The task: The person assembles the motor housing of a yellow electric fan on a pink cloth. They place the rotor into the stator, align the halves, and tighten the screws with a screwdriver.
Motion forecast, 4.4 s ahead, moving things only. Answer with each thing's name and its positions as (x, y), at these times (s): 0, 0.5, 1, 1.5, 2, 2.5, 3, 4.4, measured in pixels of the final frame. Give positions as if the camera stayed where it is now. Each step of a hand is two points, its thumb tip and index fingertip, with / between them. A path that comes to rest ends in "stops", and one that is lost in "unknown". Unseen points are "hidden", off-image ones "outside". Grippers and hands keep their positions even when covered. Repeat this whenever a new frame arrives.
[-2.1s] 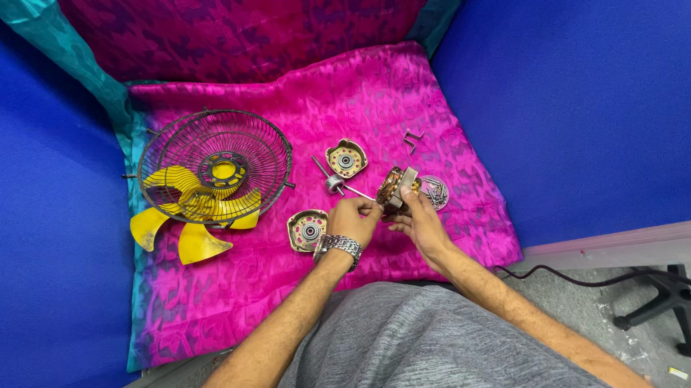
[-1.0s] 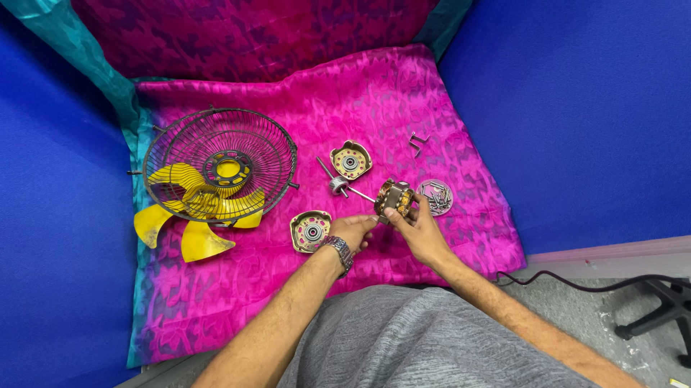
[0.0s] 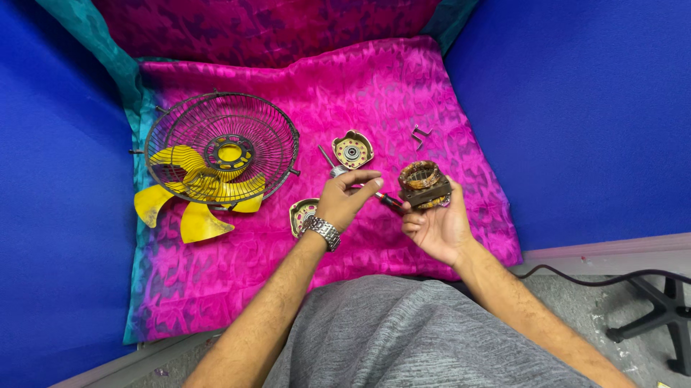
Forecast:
copper-wound motor stator: (424, 185) (414, 192) (405, 194) (397, 204) (388, 212) (383, 215) (367, 210) (376, 164)
screwdriver with red and black handle: (383, 198) (383, 198) (383, 198) (383, 198) (383, 198) (383, 198) (383, 198) (391, 176)
left hand: (380, 182)/(381, 174) (387, 187)/(389, 164) (406, 215)/(399, 170) (407, 217)/(411, 172) (393, 219)/(394, 188) (378, 206)/(375, 191) (370, 201)/(356, 193) (359, 182)/(360, 185)
right hand: (450, 175)/(409, 192) (444, 181)/(392, 204) (440, 185)/(395, 208) (423, 190)/(394, 225) (403, 198)/(385, 229) (390, 207)/(374, 231) (372, 215)/(354, 224) (376, 183)/(378, 194)

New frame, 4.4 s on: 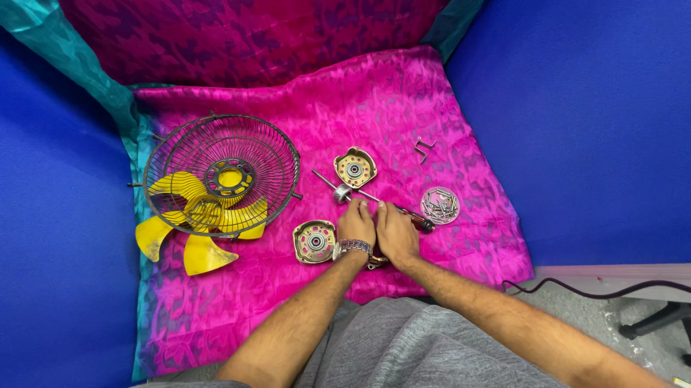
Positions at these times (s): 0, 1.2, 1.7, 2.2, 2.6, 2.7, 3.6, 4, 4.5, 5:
copper-wound motor stator: (375, 259) (375, 259) (375, 259) (375, 259) (380, 213) (382, 218) (372, 231) (373, 232) (366, 237) (369, 240)
silver rotor with shaft: (342, 193) (342, 193) (342, 193) (342, 193) (342, 193) (342, 193) (336, 175) (335, 183) (277, 242) (287, 244)
screwdriver with red and black handle: (397, 209) (405, 167) (403, 153) (377, 207) stops
left hand: (364, 202)/(365, 204) (373, 167)/(371, 160) (366, 156)/(374, 158) (331, 168)/(340, 165) (298, 212)/(295, 205) (305, 214)/(303, 206) (343, 179)/(332, 166) (335, 193)/(332, 167) (297, 249)/(274, 231) (297, 243)/(290, 249)
right hand: (382, 205)/(383, 214) (396, 161)/(393, 173) (391, 145)/(390, 159) (410, 180)/(402, 183) (397, 223)/(404, 199) (385, 229)/(389, 204) (370, 263)/(359, 237) (369, 263)/(359, 237) (368, 264)/(362, 215) (366, 268)/(366, 223)

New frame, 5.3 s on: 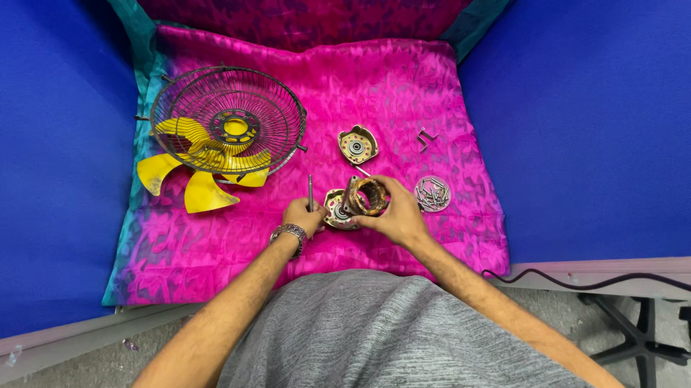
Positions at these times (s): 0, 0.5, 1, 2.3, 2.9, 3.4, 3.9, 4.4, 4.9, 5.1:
copper-wound motor stator: (366, 197) (355, 207) (355, 206) (356, 206) (355, 204) (361, 203) stops
silver rotor with shaft: (311, 210) (314, 211) (317, 210) (316, 208) (317, 207) (324, 204) (392, 209) (411, 202) (372, 202) (372, 202)
metal motor end cover with vent holes: (340, 210) (347, 213) (347, 214) (348, 215) (347, 214) (354, 216) (360, 216) (366, 217) hidden hidden
left hand: (325, 208)/(319, 213) (333, 213)/(320, 218) (333, 215)/(325, 215) (333, 213)/(333, 206) (331, 211)/(330, 209) (320, 177)/(334, 183) (387, 180)/(395, 178) (363, 220)/(356, 176) (369, 226)/(354, 189) (373, 227)/(356, 190)
right hand: (355, 221)/(373, 180) (350, 232)/(361, 189) (353, 232)/(356, 187) (351, 232)/(358, 187) (349, 230)/(362, 186) (377, 212)/(380, 197) (394, 201)/(383, 194) (407, 194)/(399, 197) (366, 201)/(363, 197) (360, 204)/(357, 195)

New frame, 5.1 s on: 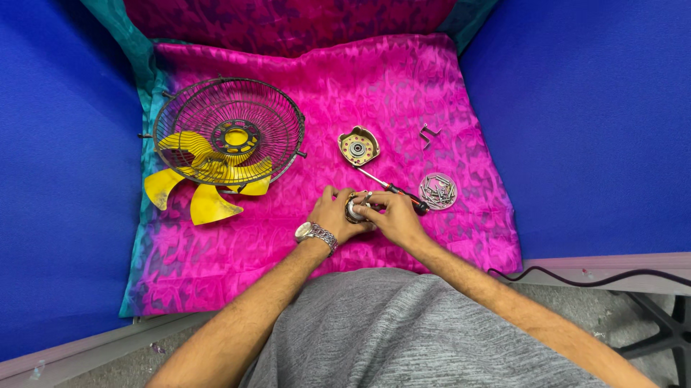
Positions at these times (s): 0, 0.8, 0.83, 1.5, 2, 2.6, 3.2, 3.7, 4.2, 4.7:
copper-wound motor stator: (360, 207) (357, 210) (357, 209) (362, 206) (363, 209) (356, 203) (361, 186) (382, 190) (404, 194) (395, 199)
silver rotor with shaft: (358, 210) (355, 211) (355, 211) (361, 208) (363, 208) (358, 201) (373, 187) hidden hidden hidden
metal motor end cover with vent holes: hidden hidden hidden hidden (362, 221) (357, 218) (343, 189) (408, 169) (387, 178) (371, 203)
left hand: (373, 229)/(354, 194) (367, 226)/(354, 193) (368, 225)/(354, 193) (371, 225)/(356, 190) (363, 232)/(357, 189) (360, 230)/(344, 188) (361, 210)/(324, 152) (420, 202)/(406, 111) (398, 197)/(385, 149) (365, 216)/(365, 183)
right hand: (357, 208)/(354, 199) (357, 209)/(353, 195) (357, 208)/(353, 194) (361, 206)/(364, 197) (360, 201)/(360, 191) (363, 191)/(366, 184) (404, 178)/(398, 175) (408, 186)/(404, 172) (418, 191)/(409, 189) (407, 180)/(405, 178)

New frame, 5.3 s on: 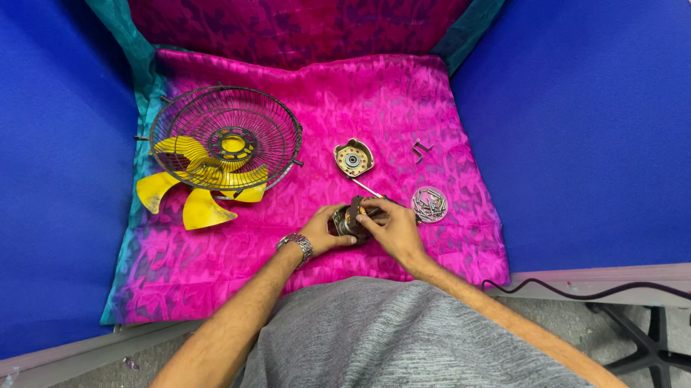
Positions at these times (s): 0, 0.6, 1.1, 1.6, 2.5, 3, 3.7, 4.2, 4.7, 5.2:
copper-wound motor stator: (360, 218) (347, 226) (353, 227) (352, 226) (351, 232) (353, 232) (360, 228) (361, 221) stops
metal motor end cover with vent holes: (343, 222) (333, 232) (334, 226) (337, 236) (337, 238) (338, 237) hidden hidden hidden hidden
brass-toned domed motor end cover: (353, 158) (353, 158) (353, 158) (353, 158) (353, 158) (353, 158) (353, 158) (353, 158) (362, 157) (383, 173)
screwdriver with red and black handle: (382, 197) (382, 197) (382, 197) (382, 197) (382, 197) (382, 197) (389, 200) (382, 173) stops
left hand: (353, 242)/(345, 204) (345, 255)/(343, 212) (336, 249)/(332, 210) (334, 245)/(337, 212) (333, 248)/(336, 218) (343, 256)/(336, 219) (367, 253)/(364, 205) (373, 243)/(358, 202) stops
right hand: (360, 217)/(362, 202) (344, 239)/(348, 203) (349, 253)/(363, 205) (355, 251)/(354, 205) (354, 255)/(354, 210) (358, 256)/(362, 200) (405, 235)/(406, 218) (408, 209)/(408, 197) (366, 190)/(363, 169) (379, 192)/(384, 186)

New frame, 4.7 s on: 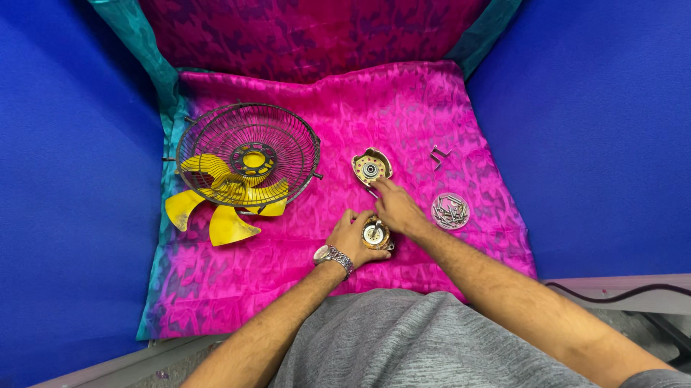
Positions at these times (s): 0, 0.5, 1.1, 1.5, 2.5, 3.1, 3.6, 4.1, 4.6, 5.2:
brass-toned domed motor end cover: (371, 168) (394, 184) (411, 192) (398, 203) (375, 230) (369, 233) stops
left hand: (388, 257)/(370, 213) (389, 256)/(372, 213) (389, 255)/(369, 211) (388, 256)/(369, 211) (384, 262)/(371, 226) (362, 266)/(341, 207) (365, 266)/(352, 208) (373, 263)/(356, 213) (369, 263)/(359, 216) (369, 263)/(353, 218)
right hand: (378, 200)/(374, 179) (392, 202)/(397, 195) (438, 181)/(432, 194) (424, 188)/(420, 198) (401, 210)/(392, 219) (411, 240)/(404, 237) (390, 257)/(403, 203) (377, 261)/(386, 216) (381, 261)/(393, 217) (382, 259)/(387, 218)

